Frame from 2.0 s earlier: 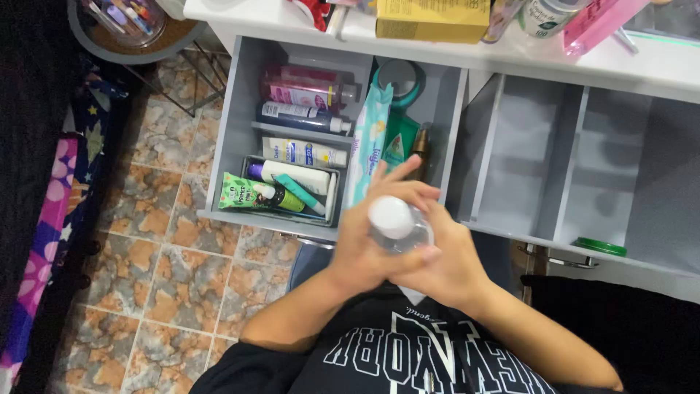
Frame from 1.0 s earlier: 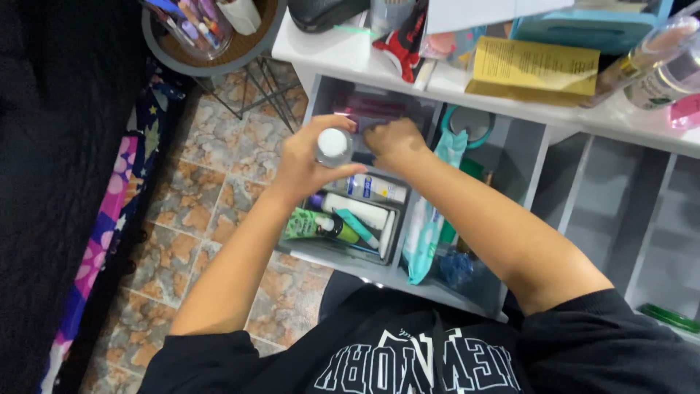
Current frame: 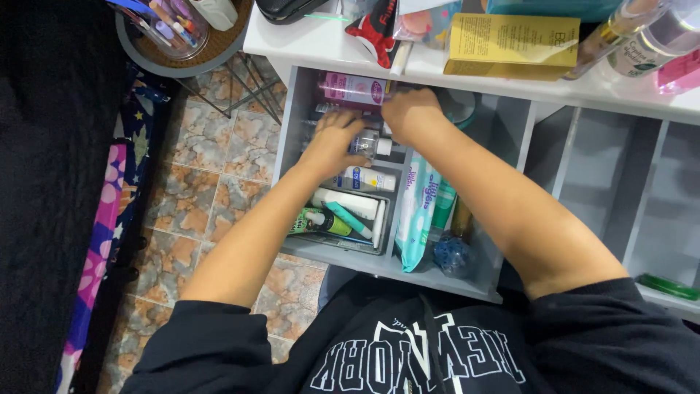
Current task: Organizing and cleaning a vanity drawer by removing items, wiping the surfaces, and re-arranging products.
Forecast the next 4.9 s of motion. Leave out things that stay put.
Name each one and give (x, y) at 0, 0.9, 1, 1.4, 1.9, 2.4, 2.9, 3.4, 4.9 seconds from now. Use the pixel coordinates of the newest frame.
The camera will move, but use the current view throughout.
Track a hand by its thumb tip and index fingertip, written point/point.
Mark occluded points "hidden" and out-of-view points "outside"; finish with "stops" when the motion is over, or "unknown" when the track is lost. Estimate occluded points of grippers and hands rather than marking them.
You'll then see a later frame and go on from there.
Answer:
clear bottle with white cap and blue label: (359, 142) (361, 141) (362, 143) (353, 145) (351, 145) (360, 137) (343, 133) (339, 129) (357, 114)
blue pump bottle: (345, 111) (385, 113) (385, 114) (388, 136) (378, 142) (382, 132) stops
pink rose water bottle: (355, 89) (355, 89) (355, 89) (355, 89) (355, 89) (355, 89) (355, 89) (346, 77) (350, 79)
left hand: (365, 166)/(369, 125) (366, 162)/(366, 124) (367, 164)/(366, 126) (354, 169)/(360, 119) (353, 176)/(368, 119) (365, 165)/(378, 113) (345, 115)/(353, 111) (347, 96)/(354, 89) (353, 93)/(336, 67)
right hand: (398, 126)/(392, 119) (406, 93)/(422, 98) (407, 87)/(425, 95) (403, 152)/(411, 128) (397, 166)/(398, 145) outside (534, 147)/(551, 107) (353, 154)/(338, 122) (378, 112)/(382, 99)

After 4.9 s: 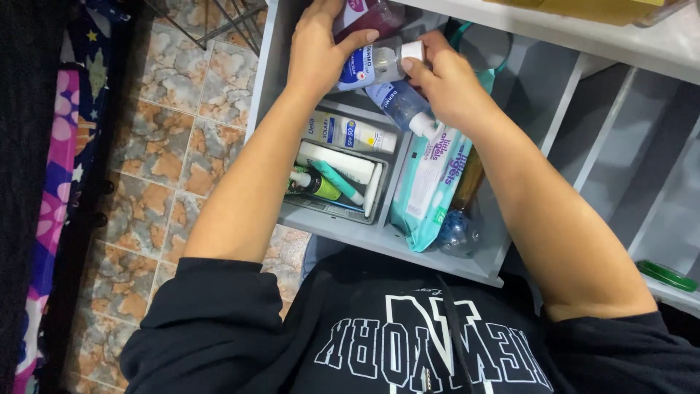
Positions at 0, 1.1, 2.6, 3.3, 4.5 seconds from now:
clear bottle with white cap and blue label: (375, 65) (511, 76) (508, 117) (531, 188) (453, 199)
blue pump bottle: (400, 104) (400, 104) (400, 104) (400, 104) (364, 83)
pink rose water bottle: (366, 15) (383, 22) (360, 15) (361, 23) (359, 18)
left hand: (373, 35)/outside (392, 49)/outside (377, 44)/outside (377, 52)/(340, 9) (374, 47)/outside
right hand: (403, 63)/(409, 46) outside/(555, 11) (414, 138)/(404, 115) (544, 182)/(544, 181) (412, 69)/(387, 58)

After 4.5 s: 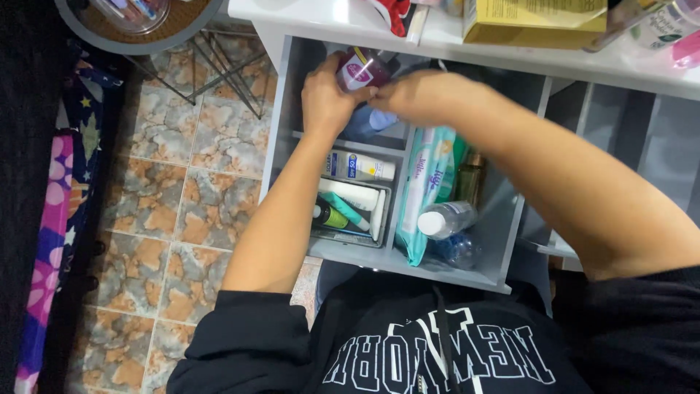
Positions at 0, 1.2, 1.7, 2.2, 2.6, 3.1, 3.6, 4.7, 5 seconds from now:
clear bottle with white cap and blue label: (448, 219) hidden (438, 124) (406, 113) (412, 108) (364, 124) (405, 127) (420, 134) (420, 134)
blue pump bottle: (366, 121) (391, 103) stops
pink rose water bottle: (360, 71) (360, 79) (360, 77) (360, 75) (348, 85) stops
left hand: (374, 93)/(347, 58) (375, 115)/(340, 50) (372, 117)/(343, 42) (373, 120)/(345, 44) (356, 76)/(328, 37) (343, 152)/(336, 111) (400, 154)/(389, 108) (389, 302)/(403, 247) (375, 264)/(383, 256)
right hand: (406, 110)/(384, 102) (429, 238)/(417, 213) (468, 111)/(478, 76) (420, 99)/(434, 71) (444, 89)/(461, 67) (381, 121)/(395, 94) (404, 129)/(417, 105) (443, 175)/(444, 119) (479, 200)/(480, 153)

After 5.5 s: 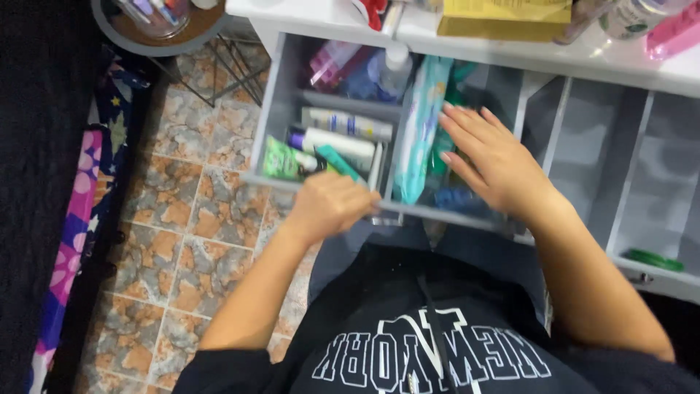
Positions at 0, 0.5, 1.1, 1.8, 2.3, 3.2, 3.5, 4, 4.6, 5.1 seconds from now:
clear bottle with white cap and blue label: (395, 69) (387, 77) (378, 110) (375, 108) (379, 106) (374, 94) (349, 96) (308, 58) (379, 99) (507, 92)
pink rose water bottle: (334, 62) (334, 62) (334, 62) (351, 69) (342, 61) (328, 65) (328, 65) (329, 95) (342, 59) (359, 62)
gray drawer with dividers: (388, 120) (383, 130) (384, 147) stops
left hand: (371, 205)/(370, 199) (369, 223)/(367, 212) (368, 250)/(365, 224) (351, 97)/(349, 49) (354, 98)/(323, 41) (375, 147)/(355, 81) (335, 133)/(330, 80) (322, 87)/(284, 43) (366, 133)/(356, 90) (370, 84)/(337, 44)
right hand: (447, 160)/(442, 117) (398, 111)/(388, 65) (376, 101)/(376, 92) (372, 132)/(370, 88) (401, 78)/(426, 53) (395, 79)/(413, 55) (392, 84)/(385, 66) (339, 105)/(325, 81) (372, 126)/(368, 77) (544, 55)/(511, 50)

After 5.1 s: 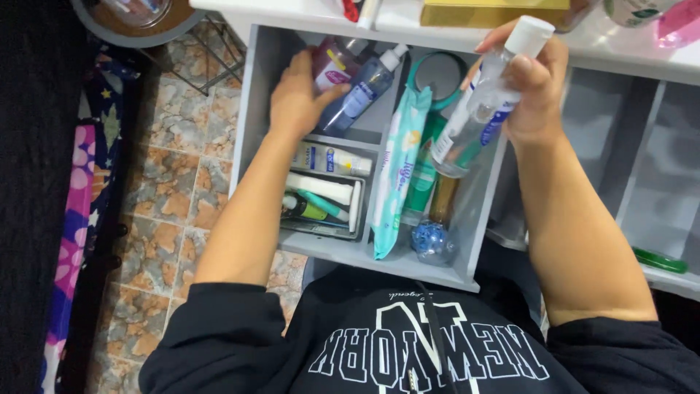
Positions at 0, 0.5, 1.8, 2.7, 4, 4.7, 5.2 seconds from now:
clear bottle with white cap and blue label: (483, 104) (491, 97) (541, 105) (313, 168) (341, 127) (349, 128) (354, 129)
pink rose water bottle: (334, 68) (316, 66) (342, 68) stops
green tube: (424, 164) (424, 164) (424, 164) (433, 160) (422, 173) (408, 173) (418, 182)
left hand: (348, 89)/(312, 48) (329, 75)/(298, 45) (340, 92)/(332, 44) (331, 190)/(320, 154) (343, 167)/(316, 120) (349, 159)/(326, 127) (352, 160)/(327, 129)
right hand: (521, 64)/(489, 55) (535, 48)/(499, 43) (620, 52)/(558, 41) (447, 179)/(439, 160) (447, 171)/(427, 159) (414, 190)/(408, 172) (417, 159)/(429, 159)

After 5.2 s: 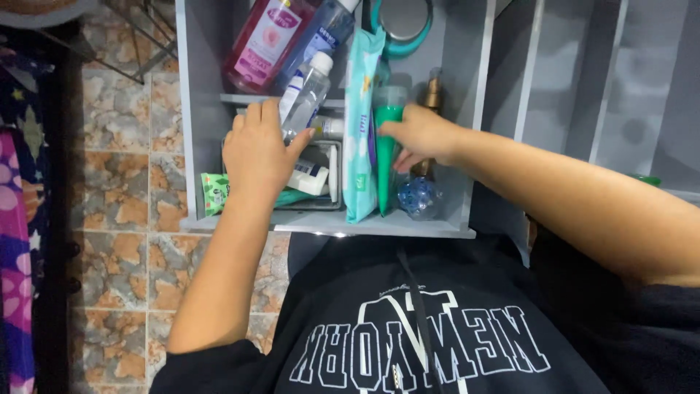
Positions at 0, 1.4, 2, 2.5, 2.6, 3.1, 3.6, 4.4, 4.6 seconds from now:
clear bottle with white cap and blue label: (305, 101) (367, 28) outside (474, 5) (483, 2) outside outside outside outside
pink rose water bottle: (269, 41) (269, 41) (269, 41) (267, 7) (269, 14) (403, 14) (390, 17) (235, 10) (251, 17)
left hand: (309, 136)/(274, 105) (343, 74)/(330, 7) (345, 34)/(339, 4) (276, 59)/(237, 7) (271, 71)/(238, 16) (364, 61)/outside (354, 63)/outside (251, 62)/outside (263, 67)/(214, 8)
right hand: (381, 123)/(396, 121) (407, 43)/outside (431, 0)/outside outside outside outside outside outside outside

